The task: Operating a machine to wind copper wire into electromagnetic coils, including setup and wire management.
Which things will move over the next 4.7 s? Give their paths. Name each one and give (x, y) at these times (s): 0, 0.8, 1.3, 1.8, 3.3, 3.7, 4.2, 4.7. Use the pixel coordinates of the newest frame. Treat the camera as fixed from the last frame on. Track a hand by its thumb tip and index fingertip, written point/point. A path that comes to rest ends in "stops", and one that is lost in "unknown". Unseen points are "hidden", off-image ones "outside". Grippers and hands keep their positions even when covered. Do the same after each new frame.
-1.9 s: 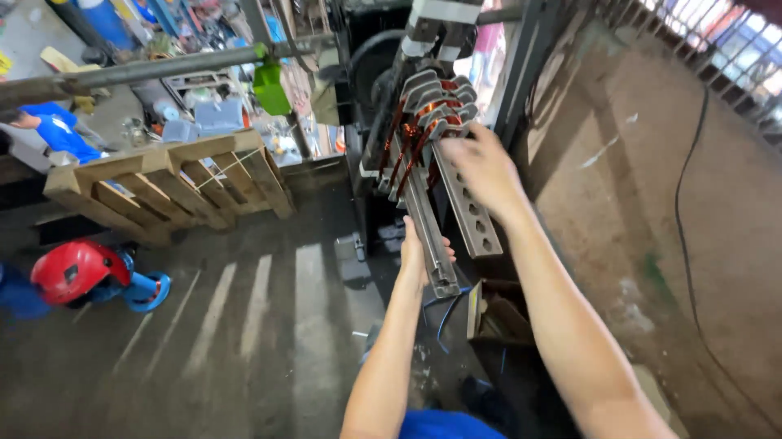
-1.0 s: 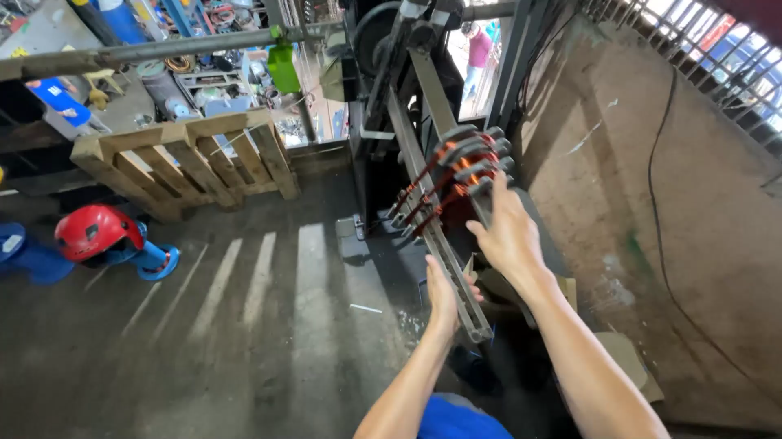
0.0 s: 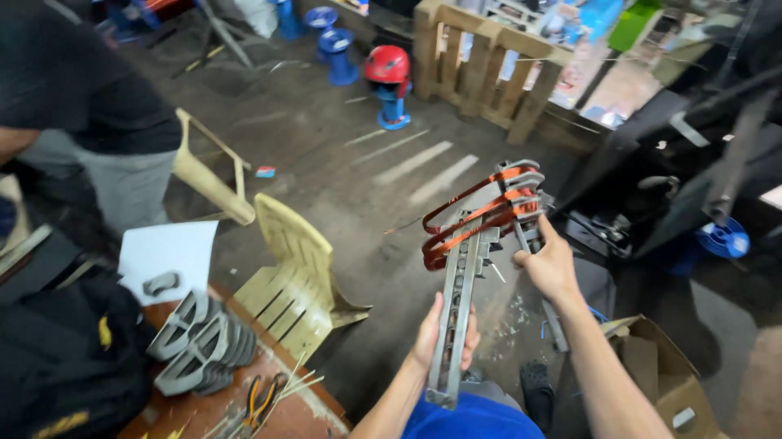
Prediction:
wound copper coil bundle: (481, 219) (562, 192) (655, 361) (748, 401) (703, 339) (660, 294) (555, 289) (473, 336)
stepped coil former on perforated bar: (532, 238) (613, 208) (704, 392) outside (743, 369) (706, 312) (592, 293) (514, 353)
stepped coil former on channel rail: (458, 299) (473, 343) (553, 228) (676, 228) (718, 172) (728, 172) stops
left hand: (440, 294)/(476, 314) (455, 333)/(448, 387) (536, 228)/(555, 268) (661, 217)/(683, 267) (700, 157)/(725, 197) (640, 267)/(641, 297) (551, 309)/(551, 312) (478, 336)/(478, 337)
right hand: (517, 262)/(526, 220) (609, 256)/(631, 185) (676, 421)/(726, 392) outside (718, 384)/(761, 375) (703, 354)/(722, 306) (599, 338)/(610, 283) (552, 379)/(521, 344)

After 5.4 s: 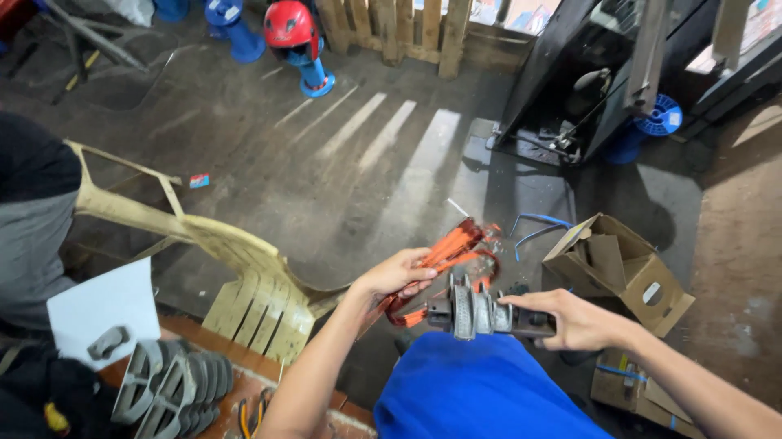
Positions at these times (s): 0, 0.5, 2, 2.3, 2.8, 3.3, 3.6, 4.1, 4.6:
wound copper coil bundle: (437, 268) (383, 279) (390, 268) (392, 262) (367, 209) (351, 347) (345, 427) outside outside
stepped coil former on perforated bar: (491, 317) (726, 154) outside outside hidden hidden hidden hidden hidden
left hand: (435, 272)/(441, 261) (388, 285)/(392, 276) (396, 272)/(395, 272) (393, 263)/(396, 259) (362, 239)/(353, 217) (363, 355)/(351, 363) (378, 427)/(370, 430) outside outside
right hand: (535, 341)/(499, 297) (674, 189)/(743, 132) outside outside (393, 178)/(357, 210) (348, 317)/(352, 323) (345, 405)/(346, 397) outside (454, 302)/(462, 310)

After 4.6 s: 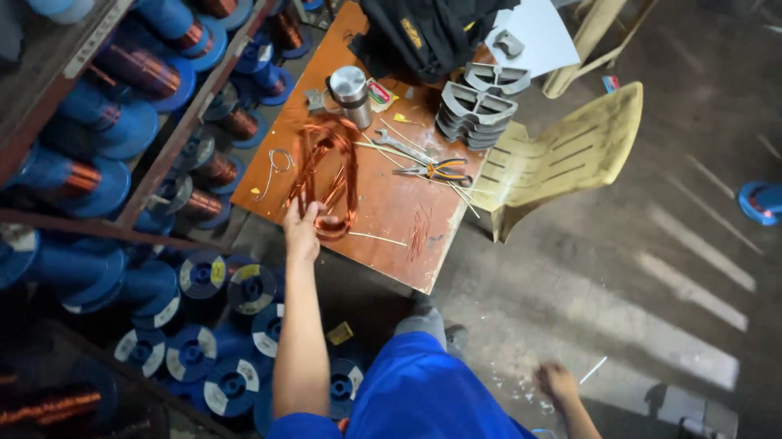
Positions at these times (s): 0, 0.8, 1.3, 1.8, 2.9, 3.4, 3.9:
wound copper coil bundle: (328, 177) (333, 171) (320, 159) (317, 151) hidden hidden hidden
left hand: (314, 202)/(312, 197) (355, 193)/(352, 195) (350, 181)/(349, 190) (359, 204)/(346, 202) unknown
right hand: (544, 361)/(536, 369) (483, 350)/(481, 350) (448, 386)/(451, 385) (473, 370)/(471, 371) outside (643, 389)/(637, 387) outside

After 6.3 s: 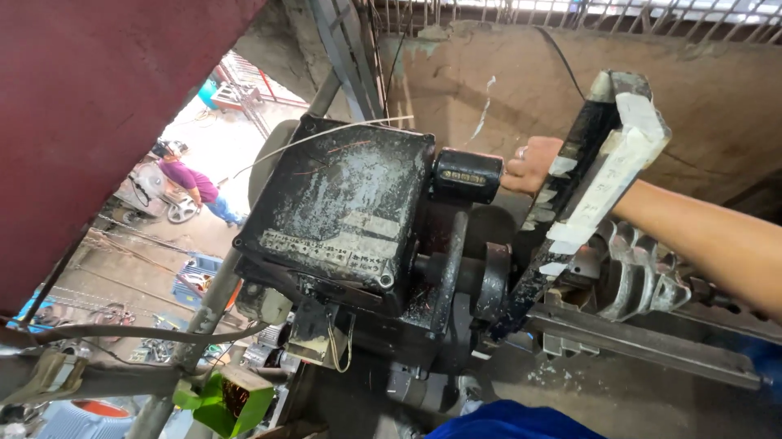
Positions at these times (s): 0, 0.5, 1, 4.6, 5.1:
right hand: (508, 189)/(513, 180) (508, 179)/(507, 178) (750, 349)/(728, 339) outside outside

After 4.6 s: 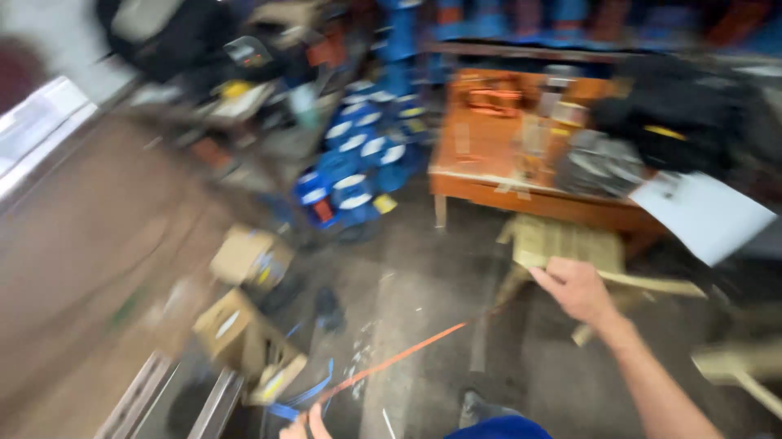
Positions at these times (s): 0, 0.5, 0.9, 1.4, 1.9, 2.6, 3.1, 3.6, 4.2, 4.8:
loose copper wire strands: (385, 363) (207, 414) outside outside (21, 426) outside outside outside outside outside
left hand: (313, 410)/(317, 402) outside outside outside outside outside outside outside outside outside
right hand: (533, 272)/(560, 288) (305, 245)/(336, 247) (159, 310)/(193, 309) (108, 282)/(147, 283) (96, 268)/(123, 268) (217, 374)/(224, 378) outside outside outside outside

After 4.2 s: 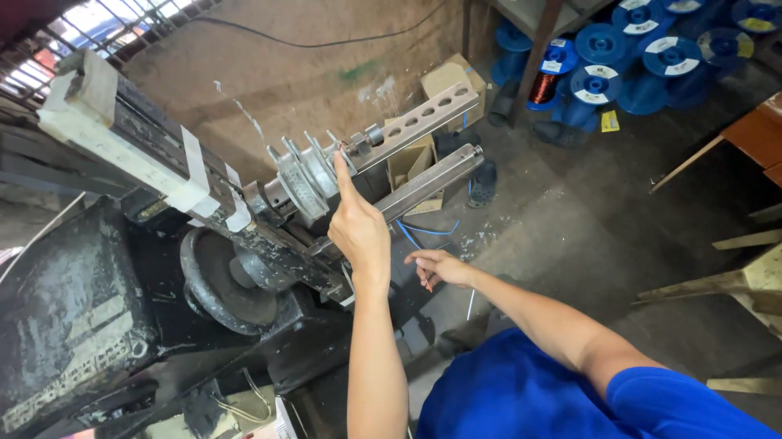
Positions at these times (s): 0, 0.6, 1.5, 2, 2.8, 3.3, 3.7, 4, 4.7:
loose copper wire strands: (397, 232) (398, 228) (407, 223) (410, 237) (398, 231) (411, 151) (398, 204) (355, 113) (367, 143)
left hand: (350, 191)/(336, 156) (351, 194)/(336, 156) (351, 191)/(335, 156) (348, 190)/(334, 156) (356, 193)/(340, 158) (357, 176)/(339, 155) (358, 177)/(342, 156) (359, 174)/(336, 157) (383, 156)/(337, 160)
right hand: (416, 260)/(405, 260) (424, 268)/(412, 260) (431, 271)/(417, 272) (434, 266)/(418, 267) (419, 251)/(410, 250) (495, 131)/(485, 132) (446, 212)/(458, 207) (334, 64)/(346, 66) (393, 150)/(374, 148)

